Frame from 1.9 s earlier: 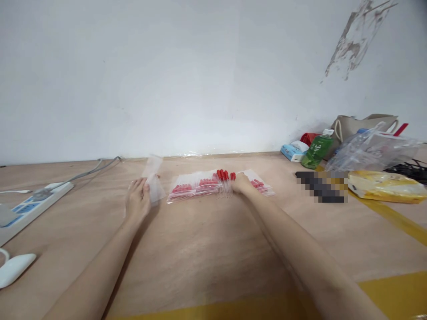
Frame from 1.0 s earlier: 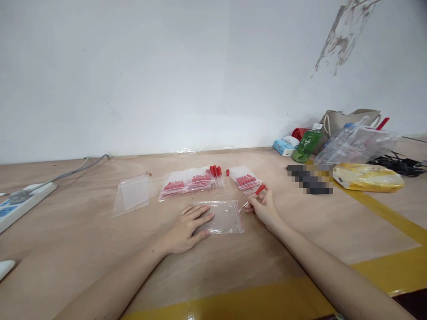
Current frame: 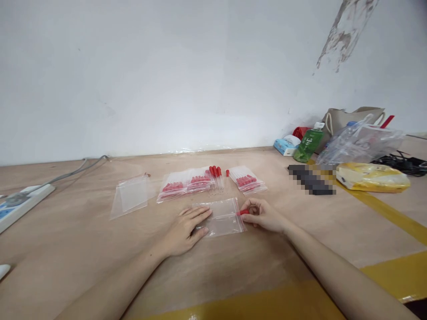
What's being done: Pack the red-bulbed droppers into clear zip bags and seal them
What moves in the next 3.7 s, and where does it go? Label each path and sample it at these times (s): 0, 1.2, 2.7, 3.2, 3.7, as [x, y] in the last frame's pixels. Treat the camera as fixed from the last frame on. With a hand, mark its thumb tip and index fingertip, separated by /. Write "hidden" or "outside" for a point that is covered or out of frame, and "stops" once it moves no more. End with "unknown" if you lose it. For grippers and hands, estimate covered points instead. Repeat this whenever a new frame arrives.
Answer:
red-bulbed dropper: [235, 214] [222, 223] stops
red-bulbed dropper: [228, 178] hidden [260, 194] [263, 194] [252, 197]
left hand: [208, 229]/[214, 211] [203, 226]/[206, 217] [204, 225]/[208, 224] stops
right hand: [241, 216]/[244, 212] [241, 188]/[240, 190] [258, 191]/[268, 179] [261, 190]/[271, 178] [252, 194]/[259, 187]

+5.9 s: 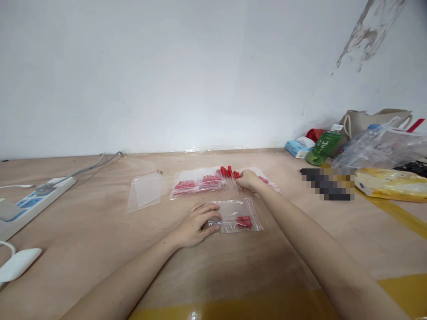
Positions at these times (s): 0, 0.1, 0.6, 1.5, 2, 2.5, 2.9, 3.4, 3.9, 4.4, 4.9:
red-bulbed dropper: [237, 180] [243, 178] [271, 199] [235, 214] [234, 215] [234, 215] [234, 215] hidden hidden hidden hidden
red-bulbed dropper: hidden hidden [238, 181] [238, 181] [239, 181] [267, 191] [264, 197] [251, 203] [238, 207] [233, 210] [233, 210]
left hand: [219, 227]/[223, 220] [219, 227]/[223, 220] [219, 227]/[223, 220] [220, 228]/[224, 213] [219, 228]/[219, 219] [220, 228]/[225, 215] [220, 228]/[226, 215] [220, 228]/[226, 214] [220, 227]/[225, 210] [220, 228]/[224, 218] [219, 228]/[224, 217]
right hand: [237, 181]/[237, 179] [239, 180]/[240, 175] [266, 194]/[276, 185] [255, 206]/[252, 202] [235, 183]/[237, 181] [265, 189]/[268, 175] [265, 194]/[274, 188] [254, 203]/[260, 201] [247, 204]/[248, 204] [251, 192]/[251, 193] [231, 175]/[233, 179]

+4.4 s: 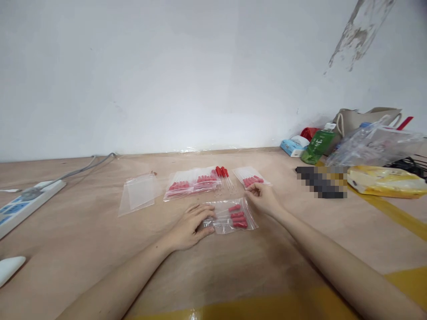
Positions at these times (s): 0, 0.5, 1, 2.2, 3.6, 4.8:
clear zip bag: [229, 216] [229, 215] [229, 216] [230, 216] [228, 216] [244, 210]
red-bulbed dropper: hidden [229, 176] [246, 177] [249, 201] [227, 207] hidden
left hand: [214, 230]/[218, 219] [214, 230]/[219, 218] [214, 230]/[219, 217] [213, 229]/[217, 206] [215, 228]/[219, 207] [186, 199]/[186, 192]
right hand: [246, 192]/[246, 193] [226, 175]/[229, 179] [242, 179]/[249, 166] [255, 197]/[259, 196] [240, 203]/[242, 206] [259, 196]/[256, 197]

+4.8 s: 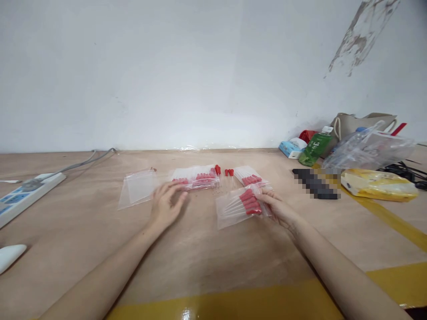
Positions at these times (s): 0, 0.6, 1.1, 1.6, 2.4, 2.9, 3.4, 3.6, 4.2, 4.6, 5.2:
clear zip bag: [240, 205] [253, 178] stops
clear zip bag: [140, 187] [139, 183] [195, 177] [221, 217] stops
red-bulbed dropper: [233, 178] [233, 178] [233, 178] [233, 174] [260, 194] [256, 195] [237, 209] [231, 211] [225, 213] [224, 216] [220, 213]
left hand: [184, 195]/[185, 188] [149, 188]/[147, 187] [178, 195]/[188, 183] [206, 229]/[214, 214] [210, 227]/[217, 212] [210, 227]/[217, 211] [211, 226]/[217, 208] [211, 227]/[217, 210] [211, 225]/[218, 210] [210, 222]/[217, 211] [197, 185]/[205, 176]
right hand: [255, 194]/[252, 195] [263, 175]/[267, 178] [244, 180]/[243, 182] [230, 176]/[231, 173] [260, 188]/[267, 186] [256, 190]/[263, 190] [241, 213]/[243, 210] [239, 217]/[239, 211] [235, 220]/[235, 215] [242, 219]/[238, 218] [230, 188]/[228, 190]

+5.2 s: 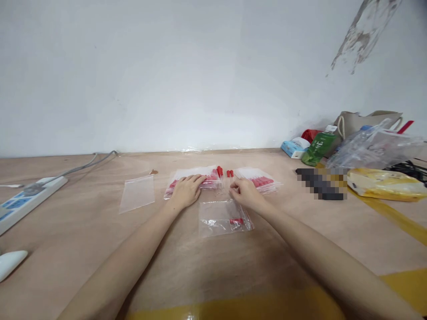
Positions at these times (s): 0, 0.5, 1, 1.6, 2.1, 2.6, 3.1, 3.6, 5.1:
clear zip bag: [225, 218] [225, 218] [226, 217] [222, 209] stops
pile of bagged droppers: [192, 181] [179, 183] stops
red-bulbed dropper: hidden [222, 177] [255, 186] [247, 203] [228, 208] [225, 210] [224, 212] [224, 212] hidden
red-bulbed dropper: hidden hidden [232, 179] [232, 179] [232, 179] [232, 179] [232, 179] [233, 174] [225, 209]
left hand: [199, 187]/[207, 177] [192, 192]/[197, 181] [211, 224]/[217, 212] [212, 223]/[214, 207] [212, 222]/[215, 203] unknown
right hand: [233, 190]/[231, 191] [222, 177]/[221, 176] [251, 185]/[261, 167] [253, 198]/[259, 198] [239, 207]/[237, 208] [241, 214]/[239, 211] [242, 189]/[240, 190] [232, 179]/[233, 170] [237, 202]/[234, 206]

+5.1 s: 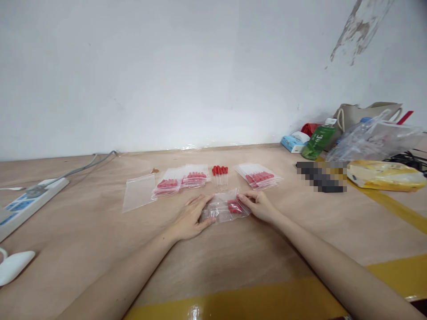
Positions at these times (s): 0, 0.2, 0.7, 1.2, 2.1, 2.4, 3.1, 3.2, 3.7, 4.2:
red-bulbed dropper: [227, 175] [227, 175] [227, 175] [226, 175] [249, 190] [237, 198] [227, 204] [227, 204] [223, 202] [223, 202]
left hand: [215, 219]/[216, 196] [215, 219]/[216, 202] [215, 219]/[209, 212] [213, 220]/[214, 206] [214, 220]/[215, 201] [215, 220]/[216, 199] [215, 220]/[216, 200] [215, 220]/[217, 200] [215, 220]/[219, 205] [213, 222]/[219, 206]
right hand: [238, 197]/[236, 202] [238, 202]/[238, 198] [241, 187]/[238, 185] [224, 175]/[225, 175] [253, 186]/[257, 181] [245, 194]/[246, 191] [238, 195]/[243, 196] [237, 194]/[239, 197] [239, 186]/[239, 185] [223, 176]/[223, 168]

